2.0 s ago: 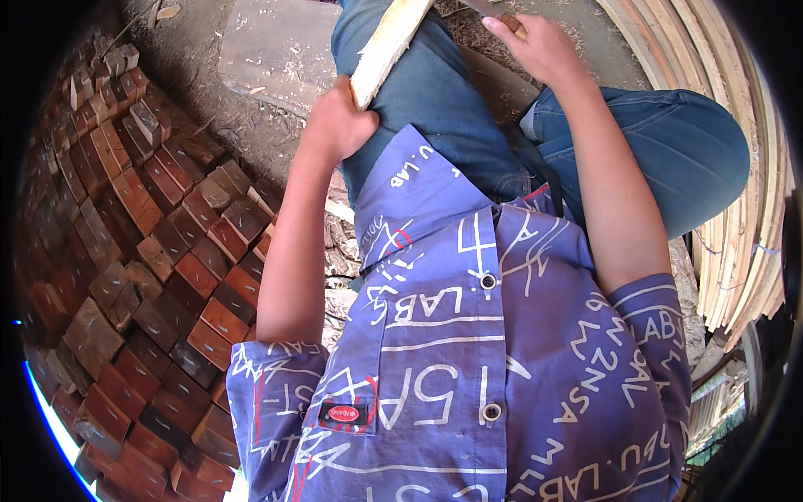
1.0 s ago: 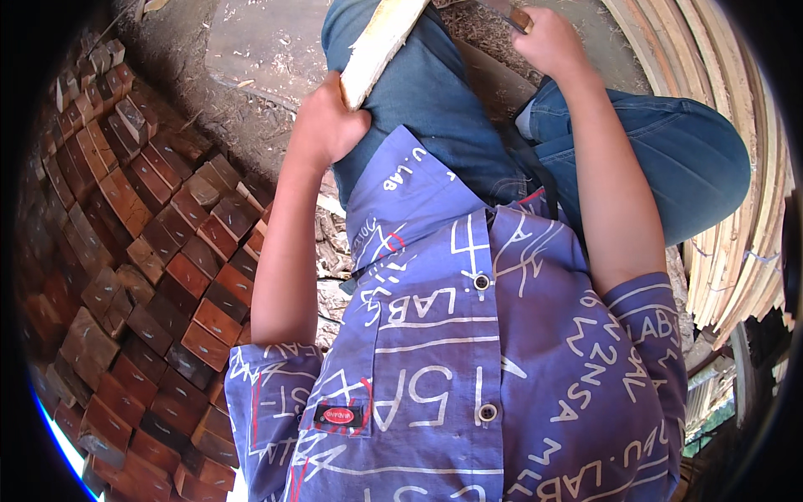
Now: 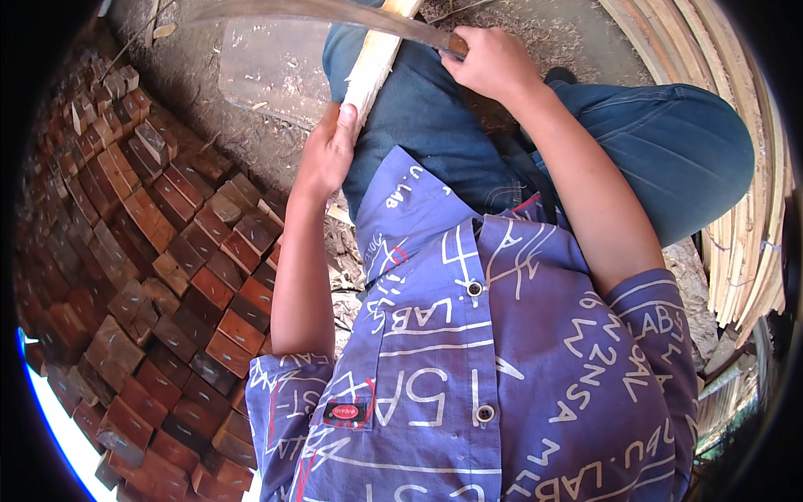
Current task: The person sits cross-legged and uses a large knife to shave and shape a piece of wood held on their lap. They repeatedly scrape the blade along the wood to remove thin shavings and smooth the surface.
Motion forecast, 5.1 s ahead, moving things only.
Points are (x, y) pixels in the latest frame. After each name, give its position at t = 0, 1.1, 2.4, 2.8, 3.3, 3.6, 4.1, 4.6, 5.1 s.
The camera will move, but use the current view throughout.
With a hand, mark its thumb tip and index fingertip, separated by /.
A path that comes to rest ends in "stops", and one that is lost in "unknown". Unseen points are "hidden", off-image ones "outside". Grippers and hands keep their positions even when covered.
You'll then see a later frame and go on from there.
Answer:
machete with wooden handle: (358, 14) (389, 24) (474, 12) (339, 31) (351, 32) (371, 24) (399, 16) (429, 15) (487, 10)
left hand: (355, 103)/(346, 108) (351, 95)/(349, 117) (355, 91)/(351, 113) (351, 94)/(349, 116) (354, 94)/(348, 117) (358, 92)/(348, 115) (357, 92)/(350, 113) (357, 91)/(351, 115) (362, 87)/(352, 111)
right hand: (447, 56)/(458, 41) (508, 39)/(510, 25) (497, 21)/(507, 22) (449, 34)/(459, 33) (466, 29)/(475, 24) (484, 28)/(493, 24) (467, 34)/(472, 24) (480, 23)/(489, 23) (502, 15)/(511, 19)

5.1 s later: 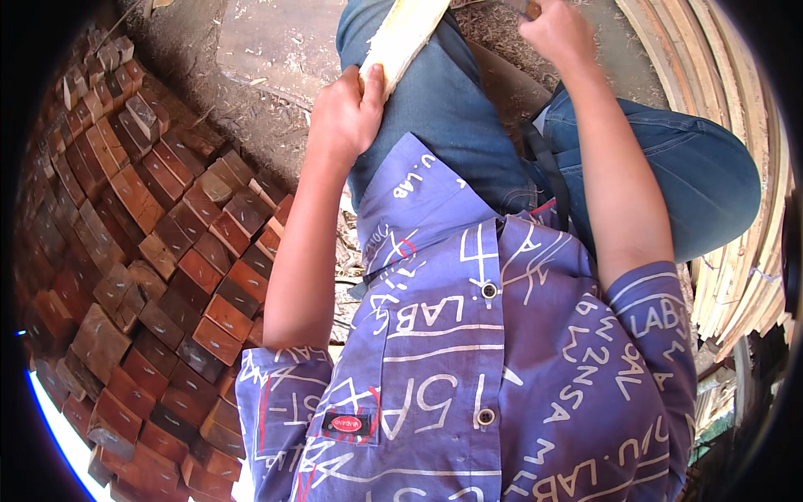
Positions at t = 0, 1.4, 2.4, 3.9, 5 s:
pale wooden slat: (405, 31) (405, 22) (401, 20) (382, 44) (380, 36)
machete with wooden handle: (512, 4) outside outside (341, 21) (331, 2)
left hand: (376, 68)/(360, 92) (374, 67)/(359, 90) (365, 66)/(362, 91) (359, 57)/(360, 67) (358, 49)/(360, 66)
right hand: (527, 11)/(535, 16) (503, 20)/(511, 14) (512, 12)/(523, 22) (461, 25)/(468, 18) (474, 1)/outside

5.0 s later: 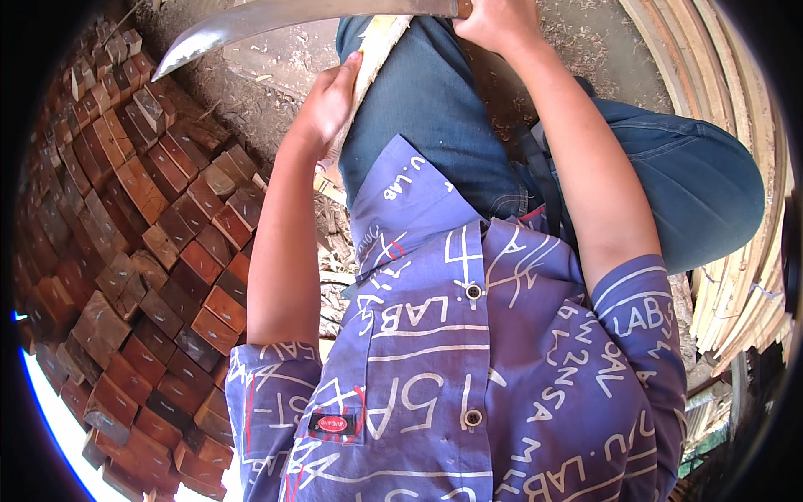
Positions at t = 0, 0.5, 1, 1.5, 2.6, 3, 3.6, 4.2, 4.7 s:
pale wooden slat: (380, 40) (378, 34) (385, 38) (395, 35) (414, 1) (408, 7) (406, 33) (449, 33) outside
machete with wooden handle: (333, 5) outside outside hidden outside outside (320, 132) hidden hidden
left hand: (357, 53)/(361, 68) (349, 58)/(361, 83) (352, 54)/(367, 88) (356, 59)/(364, 86) (389, 68)/(373, 76) (396, 108)/(374, 93) (341, 150)/(356, 128) (364, 149)/(378, 142) (407, 70)/(354, 80)
right hand: (475, 5)/(482, 1) (458, 15)/(469, 17) outside/(487, 0) (511, 3)/(519, 4) (506, 17)/(519, 12) (497, 38)/(515, 31) (515, 109)/(534, 98) (736, 78)/(738, 89) outside/(659, 19)

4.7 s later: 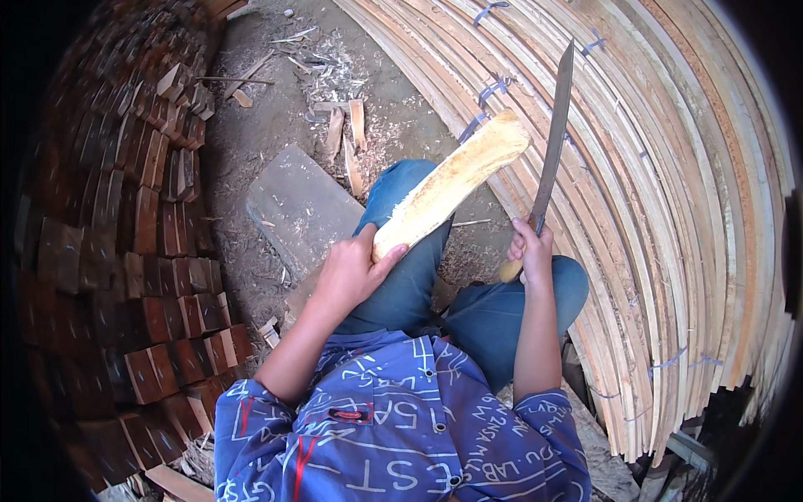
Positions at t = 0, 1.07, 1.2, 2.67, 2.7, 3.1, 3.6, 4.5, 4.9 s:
pale wooden slat: (439, 195) (434, 239) (436, 236) (431, 215) (430, 215) (411, 220) (419, 219) (429, 221) (431, 219)
machete with wooden handle: (553, 153) (538, 168) (539, 166) (566, 152) (573, 154) (398, 149) (457, 142) (444, 133) (472, 131)
left hand: (404, 248)/(372, 247) (368, 262)/(356, 235) (367, 265)/(356, 235) (378, 283)/(358, 281) (378, 283)/(359, 283) (367, 282)/(350, 293) (372, 283)/(352, 293) (388, 279)/(365, 290) (391, 276)/(369, 287)
right hand: (515, 217)/(522, 227) (521, 217)/(514, 222) (518, 217)/(515, 223) (513, 216)/(520, 225) (515, 216)/(521, 226) (467, 243)/(478, 242) (515, 232)/(523, 230) (498, 233)/(506, 228) (531, 220)/(539, 217)

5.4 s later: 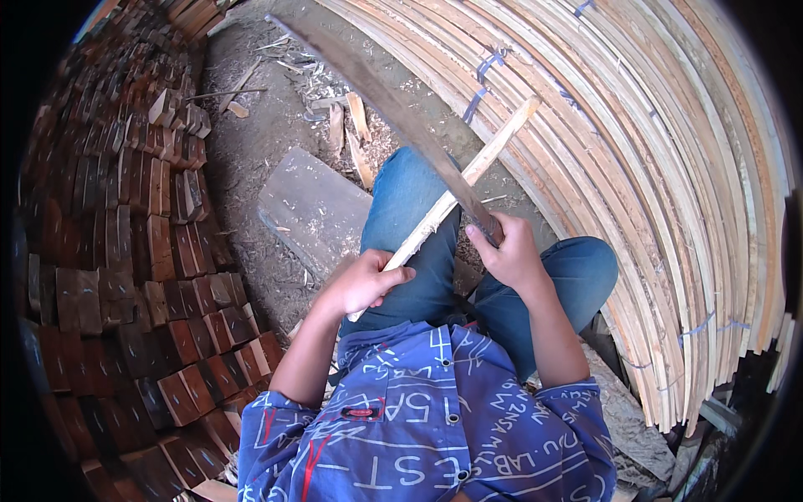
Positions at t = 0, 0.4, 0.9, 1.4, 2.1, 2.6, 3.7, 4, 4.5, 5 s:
pale wooden slat: (442, 210) (433, 209) (445, 195) (444, 212) (442, 203) (444, 202) (449, 186) stops
machete with wooden handle: (408, 129) (372, 187) (363, 196) (393, 194) (411, 163) (434, 162) (441, 132) (390, 192) (419, 202) (392, 177)
left hand: (411, 273)/(392, 285) (405, 276)/(392, 287) (413, 277)/(402, 287) (416, 280)/(406, 287) (418, 269)/(409, 280) (417, 268)/(405, 281) (416, 273)/(398, 272) (408, 275)/(381, 264) (412, 275)/(385, 263) (411, 269)/(384, 255)
right hand: (473, 232)/(487, 231) (474, 226)/(482, 192) (477, 215)/(488, 202) (504, 210)/(514, 197) (518, 207)/(524, 200) (531, 201)/(538, 193) (510, 219)/(518, 217) (495, 220)/(505, 211) (522, 211)/(527, 203) (465, 252)/(477, 254)

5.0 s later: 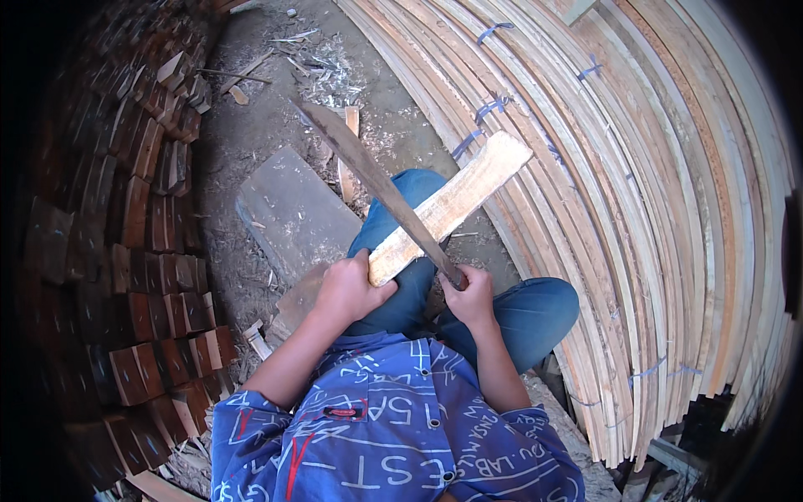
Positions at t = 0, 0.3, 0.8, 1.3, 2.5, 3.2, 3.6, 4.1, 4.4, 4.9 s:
machete with wooden handle: (386, 195) (465, 148) (513, 160) (534, 163) (496, 170) (489, 172) (450, 194) (446, 198) (525, 179) (518, 187)
left hand: (391, 283)/(365, 267) (387, 280)/(364, 266) (388, 276)/(362, 263) (387, 277)/(369, 262) (383, 276)/(369, 263) (374, 273)/(366, 266) (378, 275)/(367, 267) (381, 276)/(369, 265) stops
right hand: (442, 276)/(452, 280) (473, 261)/(473, 253) (505, 235)/(480, 253) (530, 237)/(509, 258) (506, 247)/(490, 273) (507, 253)/(489, 278) (480, 274)/(467, 297) (474, 281)/(464, 303) (528, 261)/(505, 280) (526, 258)/(506, 279)

